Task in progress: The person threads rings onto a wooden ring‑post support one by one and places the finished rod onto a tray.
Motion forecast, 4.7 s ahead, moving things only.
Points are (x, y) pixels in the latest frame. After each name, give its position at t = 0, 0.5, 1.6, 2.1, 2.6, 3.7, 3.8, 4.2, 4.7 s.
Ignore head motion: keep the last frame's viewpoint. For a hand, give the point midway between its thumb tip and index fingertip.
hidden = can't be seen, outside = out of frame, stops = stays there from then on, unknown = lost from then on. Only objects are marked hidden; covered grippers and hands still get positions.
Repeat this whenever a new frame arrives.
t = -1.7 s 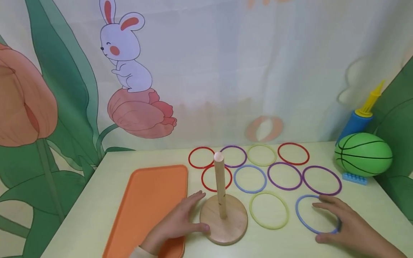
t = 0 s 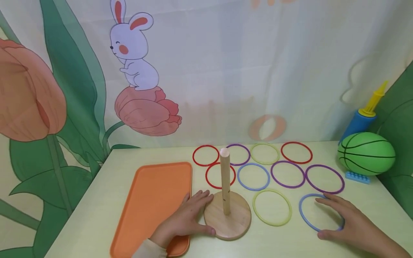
blue plastic ring: (321, 214) (322, 212) (320, 209) (317, 209) (312, 200) (302, 183) (301, 183) (301, 181) (293, 175)
right hand: (308, 211) (308, 210) (309, 202) (305, 201) (301, 193) (292, 179) (292, 179) (291, 177) (285, 173)

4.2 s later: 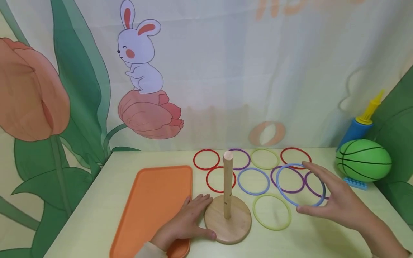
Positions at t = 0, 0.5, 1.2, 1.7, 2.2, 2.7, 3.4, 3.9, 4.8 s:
blue plastic ring: (301, 186) (294, 180) (288, 170) (282, 163) (267, 158) (247, 159) (236, 164) (233, 178) (230, 192)
right hand: (292, 182) (285, 178) (282, 168) (278, 164) (263, 159) (243, 159) (234, 165) (231, 175) (227, 187)

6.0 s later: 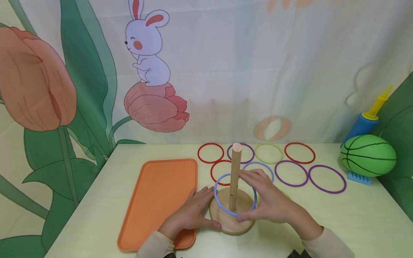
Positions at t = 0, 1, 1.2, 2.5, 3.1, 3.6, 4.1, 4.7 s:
blue plastic ring: (236, 195) (235, 199) (235, 202) (232, 209) stops
right hand: (231, 189) (231, 194) (230, 196) (227, 204) (226, 204) (228, 202) (252, 189) (280, 199)

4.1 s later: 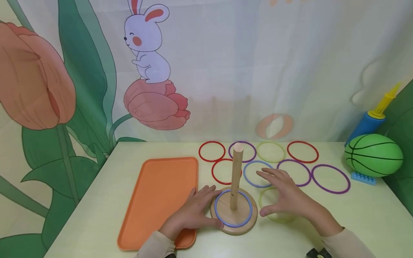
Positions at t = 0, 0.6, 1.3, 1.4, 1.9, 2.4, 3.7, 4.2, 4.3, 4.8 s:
yellow-green plastic ring: (278, 204) (278, 204) (278, 204) (278, 204) (278, 204) (279, 210) (279, 199) (282, 193) (282, 193) (285, 178)
right hand: (254, 188) (282, 199) (278, 205) (278, 204) (275, 201) (275, 204) (285, 206) (287, 202) (288, 201) (291, 189)

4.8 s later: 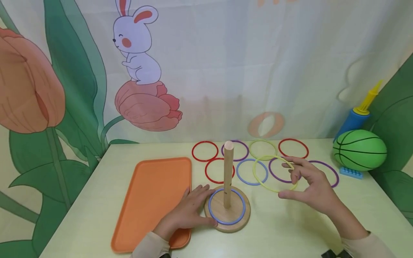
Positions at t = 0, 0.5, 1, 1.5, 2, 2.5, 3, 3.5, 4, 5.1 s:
yellow-green plastic ring: (276, 174) (274, 160) (269, 145) (245, 145) (235, 157) (234, 166) (232, 179) (230, 183) (231, 188) (229, 201)
right hand: (282, 185) (282, 173) (277, 162) (257, 162) (248, 172) (245, 181) (243, 192) (240, 197) (240, 201) (237, 210)

